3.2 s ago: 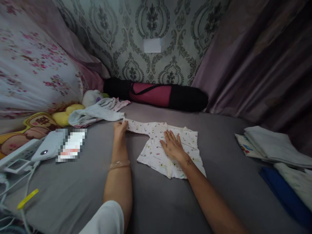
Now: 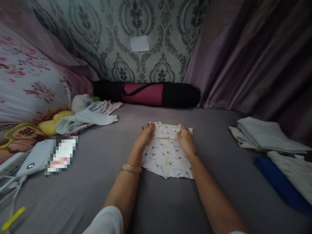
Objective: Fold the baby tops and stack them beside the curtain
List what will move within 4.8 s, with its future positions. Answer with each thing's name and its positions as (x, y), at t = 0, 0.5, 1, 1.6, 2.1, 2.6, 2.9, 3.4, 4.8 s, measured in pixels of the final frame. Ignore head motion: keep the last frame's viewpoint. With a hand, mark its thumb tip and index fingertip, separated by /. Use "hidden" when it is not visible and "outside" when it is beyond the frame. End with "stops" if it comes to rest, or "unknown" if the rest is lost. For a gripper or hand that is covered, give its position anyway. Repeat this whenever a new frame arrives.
white printed baby top: (167, 149) (170, 151) (167, 150) (167, 149) (167, 148) (169, 149) (168, 149) (168, 150) (169, 160)
left hand: (151, 130)/(155, 125) (159, 132)/(158, 127) (157, 131)/(156, 124) (155, 134)/(151, 127) (146, 136)/(144, 131) (141, 152)/(136, 156) (141, 156)/(137, 158) (135, 166)/(144, 155) (140, 171)/(147, 169)
right hand: (179, 132)/(178, 127) (162, 137)/(161, 129) (168, 133)/(171, 127) (175, 134)/(179, 129) (193, 137)/(194, 133) (197, 164)/(201, 169) (198, 168)/(199, 169) (203, 179)/(192, 169) (206, 184)/(194, 180)

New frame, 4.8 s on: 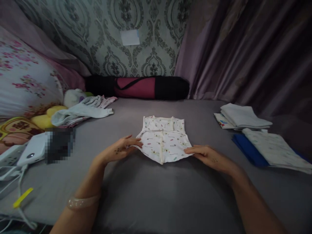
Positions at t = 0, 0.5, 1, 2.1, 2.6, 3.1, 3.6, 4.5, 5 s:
white printed baby top: (163, 139) (163, 141) (164, 130) (165, 131) (167, 131) (164, 130) stops
left hand: (138, 149)/(144, 148) (138, 146)/(140, 146) (145, 122)/(148, 122) (159, 124)/(158, 123) (155, 121)/(159, 116) (126, 132)/(130, 126) (74, 145)/(65, 145) (133, 134)/(132, 137) unknown

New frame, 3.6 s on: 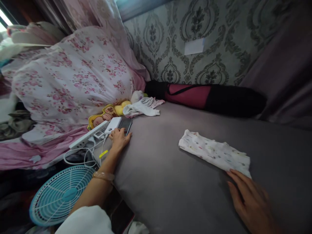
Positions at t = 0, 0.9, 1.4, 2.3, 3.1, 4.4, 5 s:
white printed baby top: (214, 152) (214, 152) (211, 152) (211, 153) (213, 151) (207, 150) (208, 151)
left hand: (131, 133)/(126, 131) (175, 141)/(172, 143) unknown
right hand: (231, 186)/(228, 169) (252, 174)/(251, 181) (249, 177)/(248, 182) (225, 152)/(222, 150) (221, 152)/(214, 149) (223, 153)/(225, 145) (219, 154)/(222, 146)

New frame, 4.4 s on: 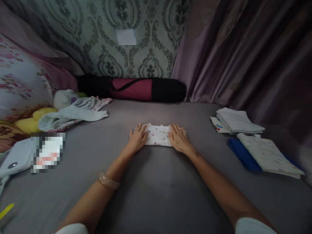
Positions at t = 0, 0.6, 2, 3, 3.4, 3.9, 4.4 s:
left hand: (147, 132)/(147, 127) (140, 132)/(142, 128) (132, 130)/(136, 126) (141, 132)/(144, 128) (153, 134)/(157, 131) (163, 134)/(163, 130) (162, 134)/(163, 130)
right hand: (170, 133)/(171, 126) (168, 134)/(169, 127) (136, 132)/(138, 125) unknown

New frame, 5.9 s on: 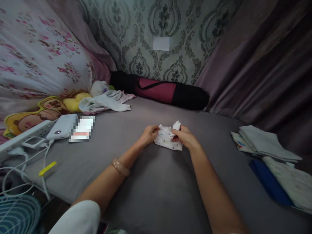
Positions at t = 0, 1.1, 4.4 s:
white printed baby top: (169, 136) (167, 135) (160, 119)
left hand: (159, 131)/(162, 131) (161, 136)/(161, 132) (159, 120)/(160, 114)
right hand: (171, 131)/(172, 129) (167, 134)/(169, 128) (203, 127)/(198, 126)

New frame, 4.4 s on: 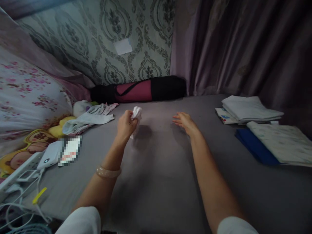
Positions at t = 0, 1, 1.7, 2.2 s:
white printed baby top: (135, 120) (155, 133) stops
left hand: (135, 120)/(134, 115) (154, 127)/(155, 121) (164, 130)/(163, 122) (168, 133)/(167, 125)
right hand: (178, 114)/(175, 114) (158, 134)/(158, 126) (169, 125)/(167, 118) (171, 125)/(170, 118)

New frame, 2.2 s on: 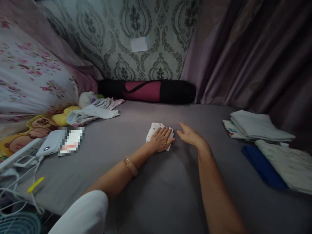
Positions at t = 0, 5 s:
left hand: (174, 139)/(173, 130) (168, 141)/(167, 138)

